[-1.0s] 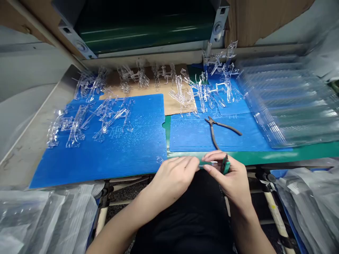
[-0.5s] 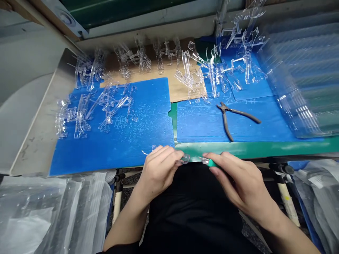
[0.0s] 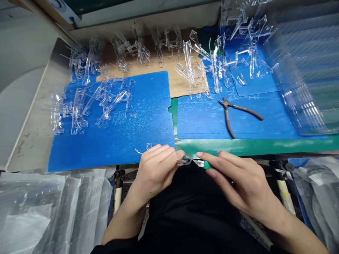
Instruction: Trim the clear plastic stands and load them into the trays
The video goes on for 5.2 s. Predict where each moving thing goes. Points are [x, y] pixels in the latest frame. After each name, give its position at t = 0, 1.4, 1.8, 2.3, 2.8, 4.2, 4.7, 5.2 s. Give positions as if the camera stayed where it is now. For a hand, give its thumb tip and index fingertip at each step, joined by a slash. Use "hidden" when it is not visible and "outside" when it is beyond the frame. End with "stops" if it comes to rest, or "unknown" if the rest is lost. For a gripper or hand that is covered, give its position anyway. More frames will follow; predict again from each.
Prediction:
green utility knife: [208, 165] [215, 161] [244, 157] [219, 157] [205, 171] [207, 157] [221, 170] [204, 155]
clear plastic stand: [176, 157] [187, 160] [174, 143] [162, 163] [167, 160] [178, 168] [189, 172] [181, 169]
left hand: [180, 158]/[184, 159] [191, 163]/[193, 162] [148, 154]/[170, 137] [171, 169]/[178, 157] [173, 163]/[181, 157] [177, 171]/[188, 174] [185, 173]/[189, 179] [177, 170]/[186, 178]
right hand: [209, 169]/[197, 155] [191, 164]/[196, 169] [222, 149]/[218, 150] [214, 159]/[204, 148] [204, 174]/[191, 157] [211, 164]/[197, 144] [199, 181]/[196, 161] [203, 164]/[194, 153]

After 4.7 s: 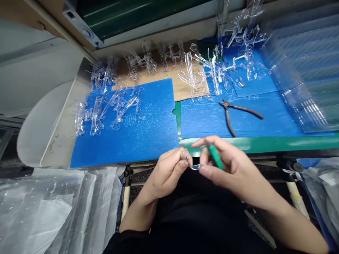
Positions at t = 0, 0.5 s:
green utility knife: [216, 157] [203, 147]
clear plastic stand: [189, 161] [182, 159]
left hand: [186, 162]/[190, 169] [179, 159]/[187, 168]
right hand: [197, 165]/[194, 151] [202, 156]/[194, 146]

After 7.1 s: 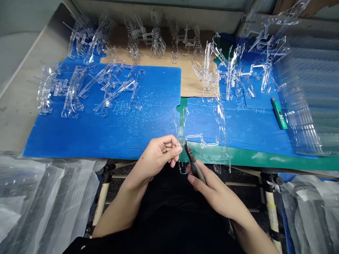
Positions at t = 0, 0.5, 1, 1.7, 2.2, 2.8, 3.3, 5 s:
green utility knife: [279, 114] [279, 114] [279, 114] [279, 114] [279, 114] [279, 114] [279, 114] [276, 107]
dark cutting pliers: [195, 166] [196, 164] [201, 159] [207, 179] [208, 169] [203, 169] [217, 158] [247, 123]
clear plastic stand: [181, 140] [185, 142] [177, 131] [174, 123] stops
clear plastic stand: [222, 136] [227, 139] [220, 135] [220, 127] [204, 136] [196, 143] [207, 136] [202, 130]
clear plastic sprue runner: [202, 140] [205, 140] [202, 135] [233, 135] [224, 139] [215, 148] hidden hidden
left hand: [187, 151]/[178, 153] [192, 147]/[182, 152] [187, 135]/[175, 141] [217, 124]/[215, 125] [219, 145]/[199, 149] [209, 153]/[191, 157] [219, 140]/[201, 147] [167, 119]/[161, 123]
right hand: [187, 174]/[187, 175] [191, 172]/[192, 179] [197, 167]/[202, 174] [208, 192]/[209, 194] [206, 180]/[205, 181] [199, 181]/[198, 182] [218, 166]/[215, 171] [266, 111]/[281, 111]

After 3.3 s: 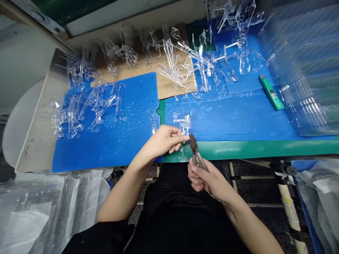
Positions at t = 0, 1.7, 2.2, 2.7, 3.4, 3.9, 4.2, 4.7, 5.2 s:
green utility knife: [271, 92] [265, 86] [250, 99] [229, 118] [177, 170] [180, 169] [181, 171] [190, 156] [173, 163]
dark cutting pliers: [197, 155] [233, 112] stops
clear plastic stand: [154, 125] [154, 125] [155, 134] [139, 133] [147, 164] [149, 164] [149, 166] [150, 169] [147, 181]
left hand: [193, 137]/[178, 146] [145, 125]/[143, 129] [157, 118]/[151, 126] [146, 136]/[147, 127] [146, 167]/[154, 165] [149, 167]/[157, 164] [149, 169]/[157, 167] [150, 173]/[158, 171] [139, 181]/[153, 189]
right hand: [189, 164]/[194, 169] [250, 94]/[273, 89] unknown

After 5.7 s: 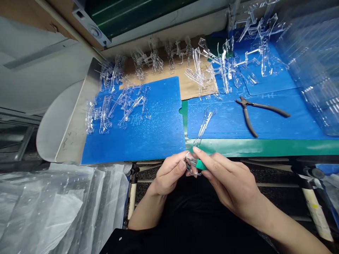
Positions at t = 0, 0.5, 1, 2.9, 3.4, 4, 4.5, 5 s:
green utility knife: [202, 165] [202, 164] [209, 146] hidden [248, 166] [252, 145] [221, 155] [213, 165]
clear plastic stand: [204, 126] [204, 126] [204, 126] hidden [204, 126] [202, 134] [184, 152] [184, 155]
left hand: [181, 161]/[194, 173] [183, 162]/[195, 174] [188, 159]/[198, 170] unknown
right hand: [206, 168]/[194, 150] [206, 169]/[194, 148] [210, 151]/[201, 133] unknown

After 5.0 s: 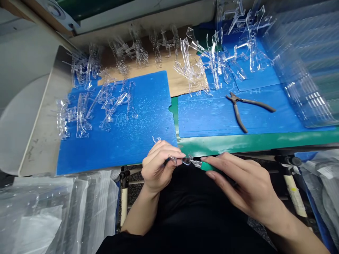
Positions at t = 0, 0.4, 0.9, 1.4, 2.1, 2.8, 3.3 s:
green utility knife: [207, 167] [224, 141] [206, 167] [207, 176] [213, 179] [219, 154] [223, 170]
clear plastic stand: [176, 157] [183, 158] [185, 161] [191, 172] [195, 174] [192, 174] [161, 160]
left hand: [182, 160]/[184, 156] [188, 161]/[191, 159] [176, 158]/[188, 168] [182, 170]/[189, 177] [187, 173]/[192, 179] [184, 171]/[193, 177] [132, 156]/[119, 143]
right hand: [211, 171]/[204, 161] [224, 149]/[219, 144] [207, 173]/[197, 160] [214, 181]/[201, 164] [219, 186]/[206, 166] [222, 159]/[213, 147] [195, 176]/[196, 172]

